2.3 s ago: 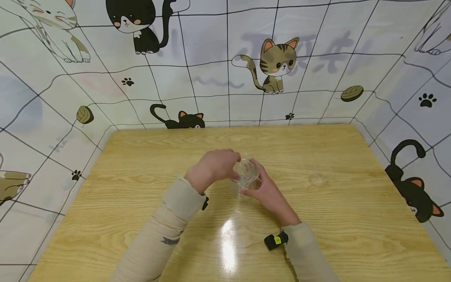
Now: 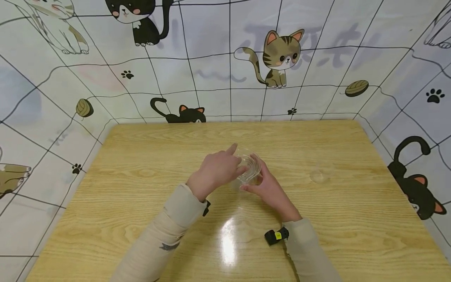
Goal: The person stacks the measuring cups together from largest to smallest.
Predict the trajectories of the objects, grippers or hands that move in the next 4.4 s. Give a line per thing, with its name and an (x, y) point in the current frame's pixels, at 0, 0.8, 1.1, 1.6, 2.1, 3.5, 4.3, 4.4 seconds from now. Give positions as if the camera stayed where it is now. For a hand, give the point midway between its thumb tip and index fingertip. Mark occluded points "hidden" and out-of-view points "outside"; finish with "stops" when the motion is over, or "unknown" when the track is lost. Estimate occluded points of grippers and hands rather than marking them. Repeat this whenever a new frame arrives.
left hand: (245, 170) (246, 165) (243, 163) (241, 162) (243, 161) (234, 164) (240, 167) (239, 167)

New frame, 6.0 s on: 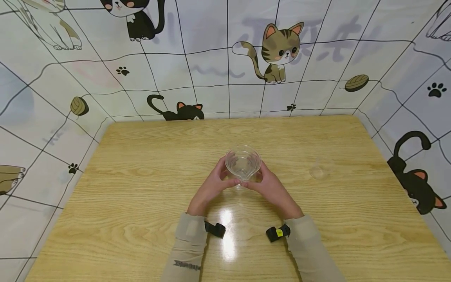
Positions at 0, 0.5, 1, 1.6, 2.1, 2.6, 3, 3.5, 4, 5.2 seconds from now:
right hand: (249, 167) (250, 168) (250, 169) (258, 164) (272, 155) (292, 152) (313, 149) (332, 149) (334, 150) (320, 151)

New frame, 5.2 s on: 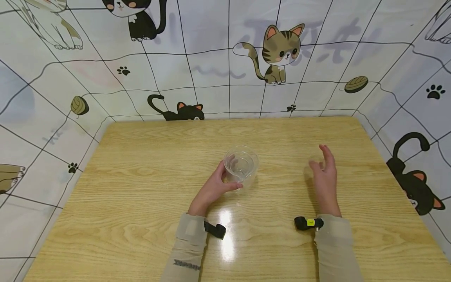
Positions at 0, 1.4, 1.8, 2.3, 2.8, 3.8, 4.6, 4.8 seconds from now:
small clear measuring cup: (314, 167) (299, 163) (298, 165) (298, 165) (295, 165) (292, 165) stops
right hand: (320, 152) (302, 157) (303, 160) (303, 159) (298, 159) (295, 158) stops

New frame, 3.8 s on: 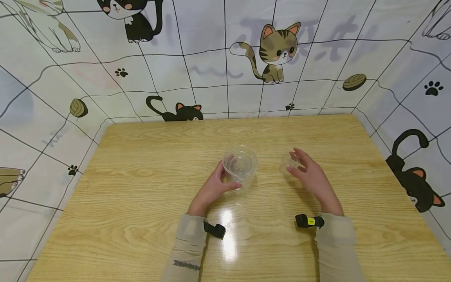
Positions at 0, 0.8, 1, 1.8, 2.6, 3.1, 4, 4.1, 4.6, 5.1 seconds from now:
small clear measuring cup: (290, 164) (289, 164) (289, 164) (288, 164) (285, 164) (284, 163) (287, 158) (288, 158) (287, 155) (287, 152)
right hand: (294, 157) (289, 159) (292, 158) (291, 162) (286, 162) (288, 162) (290, 158) (290, 157) (291, 154) (290, 152)

